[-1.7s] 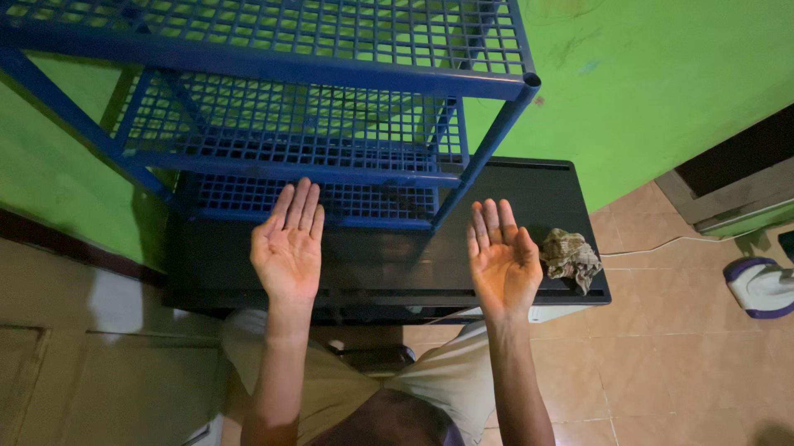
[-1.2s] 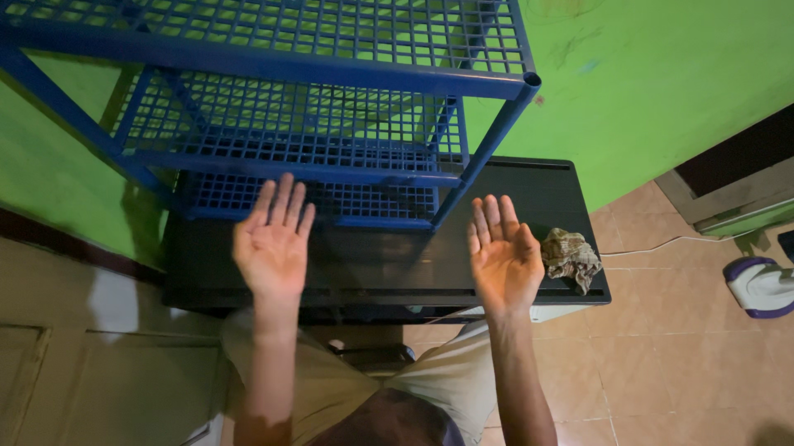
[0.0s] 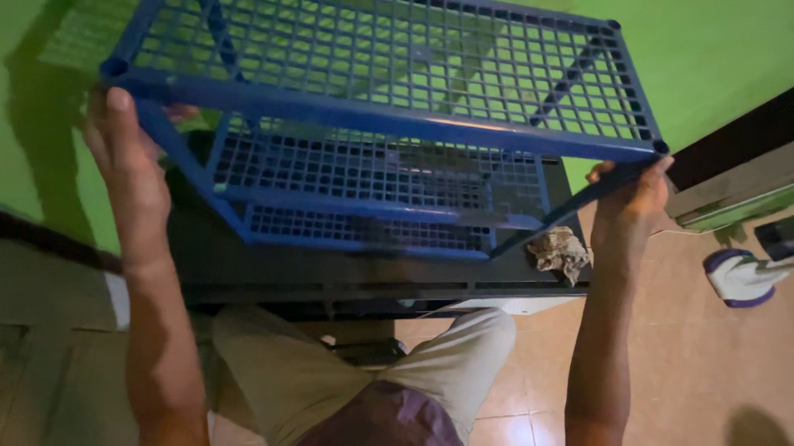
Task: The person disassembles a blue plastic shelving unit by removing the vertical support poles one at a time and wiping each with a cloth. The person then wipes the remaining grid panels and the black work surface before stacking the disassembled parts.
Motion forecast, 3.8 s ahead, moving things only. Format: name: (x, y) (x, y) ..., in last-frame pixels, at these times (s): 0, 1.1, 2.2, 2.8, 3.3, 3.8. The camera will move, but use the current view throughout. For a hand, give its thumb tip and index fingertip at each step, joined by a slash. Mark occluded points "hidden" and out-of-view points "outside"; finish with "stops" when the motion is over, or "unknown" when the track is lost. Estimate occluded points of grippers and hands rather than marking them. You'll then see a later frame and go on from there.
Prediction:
blue plastic grid shelf panel: (391, 64) (405, 53) (397, 55) (411, 71) (415, 74) (400, 66)
blue plastic shelving rack: (378, 186) (386, 181) (289, 128) stops
blue plastic support pole: (593, 191) (595, 193) (490, 132) stops
left hand: (118, 101)/(155, 98) (131, 105)/(163, 118) (97, 98)/(131, 94) (186, 42)/(197, 44) (174, 48)/(187, 51) (113, 133)/(131, 103)
right hand: (669, 166)/(633, 153) (680, 154)/(631, 155) (591, 48)/(589, 33) (600, 51)/(601, 30) (661, 78)/(637, 103) (657, 83)/(644, 82)

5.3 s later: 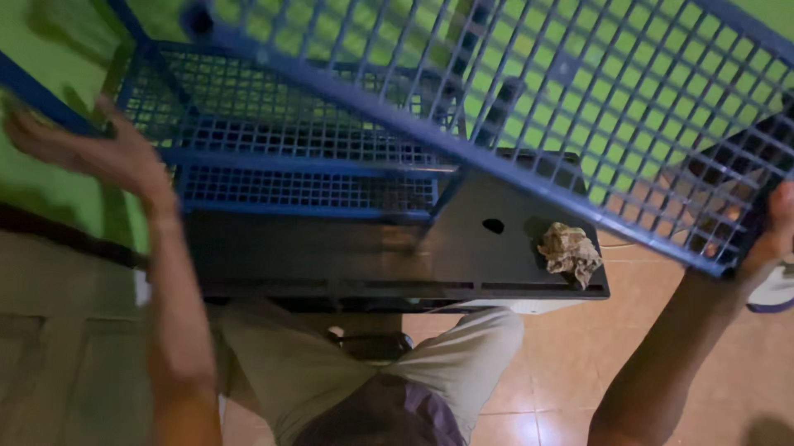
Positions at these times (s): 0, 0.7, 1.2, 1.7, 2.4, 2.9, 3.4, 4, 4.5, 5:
blue plastic grid shelf panel: (558, 77) (409, 222) (409, 225) (435, 235) (416, 238) (419, 230) (446, 214) (479, 194) (405, 188) (347, 257)
crumpled beige cloth: (569, 253) (569, 253) (567, 249) (329, 205) (600, 248) (600, 251) (684, 231) (773, 217) (507, 257) (547, 275)
blue plastic support pole: (40, 97) (52, 109) stops
left hand: (97, 110)/(16, 113) (244, 190)/(245, 188) (239, 198)/(243, 203) (265, 199)/(262, 198) (250, 202)/(248, 199) (434, 234)/(406, 190) (523, 209)/(483, 182) (476, 153)/(445, 138) (293, 134)/(309, 157) (224, 226)/(250, 203)
right hand: (784, 198)/(768, 168) (552, 253)/(569, 230) (569, 241)/(578, 229) (336, 215)/(331, 201) (618, 230)/(598, 224) (593, 220)/(583, 213) (688, 240)/(673, 210) (731, 200)/(759, 177) (502, 250)/(485, 241) (538, 290)/(534, 286)

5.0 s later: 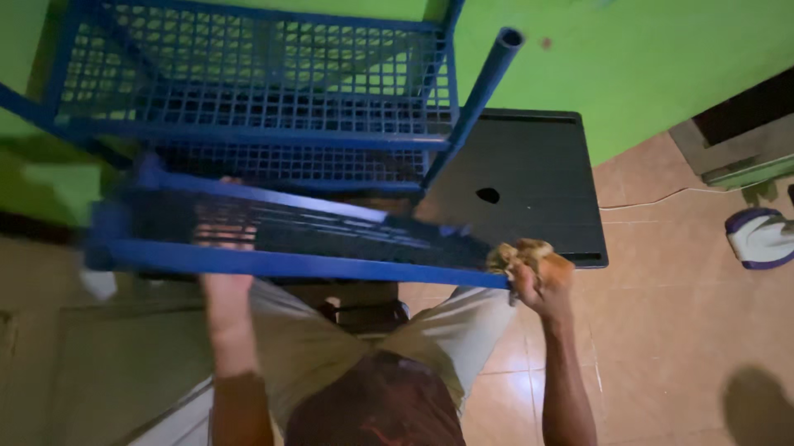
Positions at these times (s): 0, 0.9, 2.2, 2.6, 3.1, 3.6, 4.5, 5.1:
blue plastic grid shelf panel: (323, 235) (388, 247) (381, 247) (134, 210) (61, 200) outside (65, 99) (62, 100)
blue plastic shelving rack: (263, 84) (263, 84) (263, 84) (263, 84) (267, 81) (376, 126) (366, 125) (357, 135)
crumpled beige cloth: (519, 259) (341, 220) (381, 277) (355, 229) (428, 189) (496, 231) (503, 237) (504, 236)
blue plastic support pole: (484, 87) (484, 87) (484, 87) (484, 87) (484, 87) (610, 150) (602, 157) (594, 163)
left hand: (188, 206)/(217, 181) (254, 227)/(251, 214) (253, 230)/(253, 218) (215, 227)/(224, 208) outside outside outside outside
right hand: (521, 265)/(517, 260) (329, 219)/(324, 202) (391, 309)/(384, 300) (370, 293)/(374, 257) (423, 162)/(446, 146) (509, 196)/(525, 196) (519, 202)/(535, 206) (521, 202)/(535, 211)

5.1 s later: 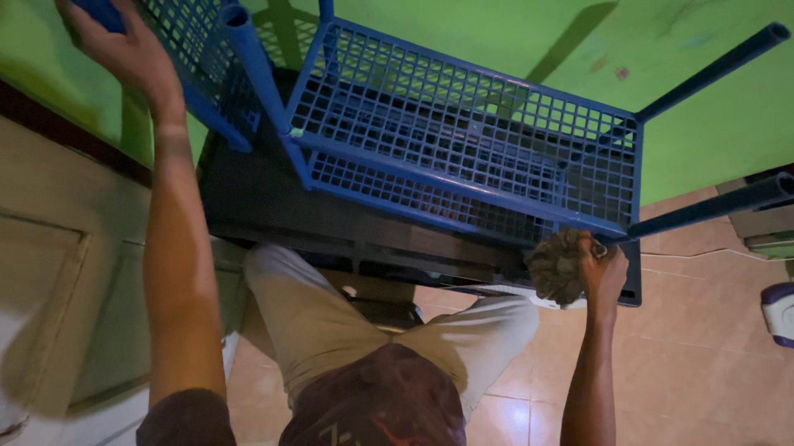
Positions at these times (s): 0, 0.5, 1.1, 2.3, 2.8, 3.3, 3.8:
blue plastic grid shelf panel: (196, 56) (234, 53) stops
crumpled beige cloth: (558, 266) (556, 272) (607, 216) (597, 229) (587, 228) (515, 223) (510, 257)
blue plastic support pole: (257, 69) (267, 76) (260, 85) (340, 98) (487, 194) (487, 227) (487, 253)
left hand: outside (282, 99)/(297, 101) (291, 83)/(287, 123) (369, 98)/(364, 125) (490, 205)/(488, 204) (495, 242)/(497, 219) (487, 245)/(480, 221)
right hand: (585, 236)/(595, 248) (575, 240)/(588, 252) (625, 235)/(627, 228) (625, 248)/(603, 251) (583, 250)/(601, 240) (506, 233)/(526, 208) (492, 245)/(516, 218)

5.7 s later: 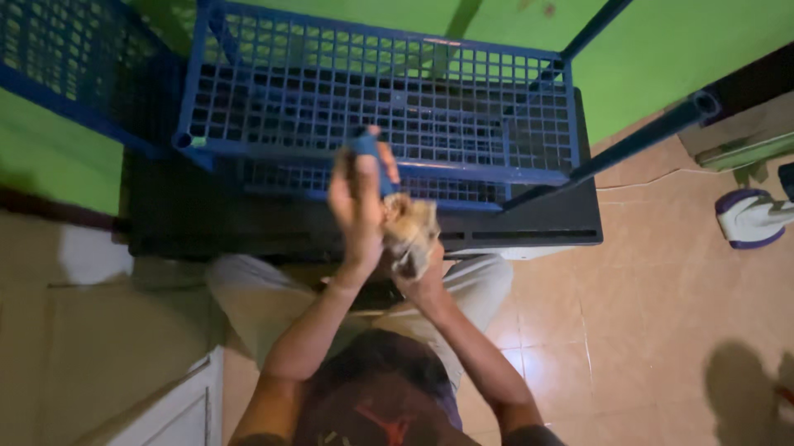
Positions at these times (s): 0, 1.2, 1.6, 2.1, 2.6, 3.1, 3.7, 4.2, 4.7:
crumpled beige cloth: (411, 233) (395, 217) (370, 218) (371, 211) (374, 208) (373, 203) (387, 216) (387, 216) (395, 217)
blue plastic support pole: (377, 171) (353, 210) (412, 217) (584, 141) (581, 118) (577, 92) stops
blue plastic support pole: (643, 139) (643, 139) (643, 139) (643, 139) (643, 139) (643, 139) (640, 140) (640, 170) (356, 215)
left hand: (373, 165)/(383, 143) (339, 208)/(351, 202) (412, 215)/(422, 207) (424, 202)/(419, 176) (422, 202)/(416, 178) (423, 203)/(420, 184) (568, 194)/(569, 150) (567, 189)/(579, 156) (358, 204)/(374, 195)
right hand: (404, 244)/(411, 215) (370, 240)/(373, 206) (432, 245)/(434, 218) (598, 162)/(601, 148) (537, 90)/(540, 83) (620, 102)/(600, 91) (608, 132)/(620, 155) (594, 169)/(594, 172) (366, 253)/(370, 212)

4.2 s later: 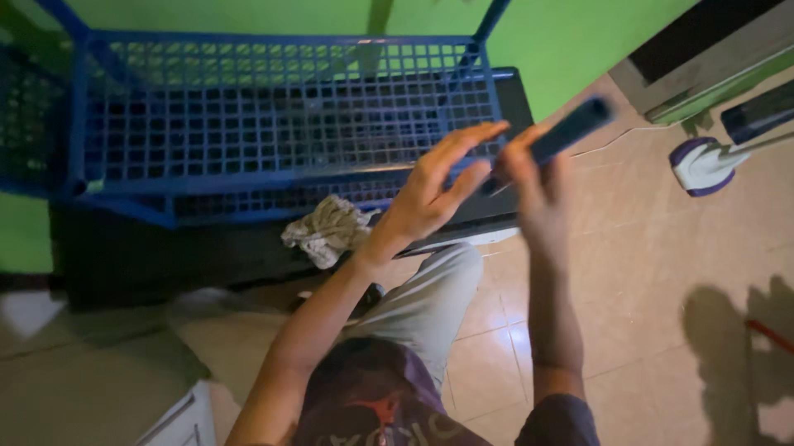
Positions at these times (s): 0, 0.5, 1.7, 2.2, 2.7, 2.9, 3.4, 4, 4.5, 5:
crumpled beige cloth: (329, 230) (341, 227) (325, 229) (346, 224) (345, 243) (351, 214) (339, 264) (321, 239) (300, 232) (309, 232)
blue plastic support pole: (548, 144) (273, 240) (266, 230) (265, 216) (272, 231) (291, 239) (265, 246) (282, 246) (554, 173) (513, 82)
left hand: (487, 174)/(494, 139) (272, 228)/(297, 213) (223, 216)/(278, 209) (222, 214)/(254, 196) (262, 219)/(283, 204) (261, 222)/(281, 196) (204, 228)/(263, 228) (247, 260)/(264, 230) (371, 220)/(363, 188) (359, 217)/(361, 190)
right hand: (510, 149)/(512, 152) (315, 269)/(310, 228) (328, 264)/(325, 232) (338, 262)/(344, 231) (350, 260)/(345, 231) (350, 233)/(348, 203) (332, 267)/(328, 251) (347, 246)/(339, 215) (544, 186)/(546, 168) (483, 89)/(485, 74)

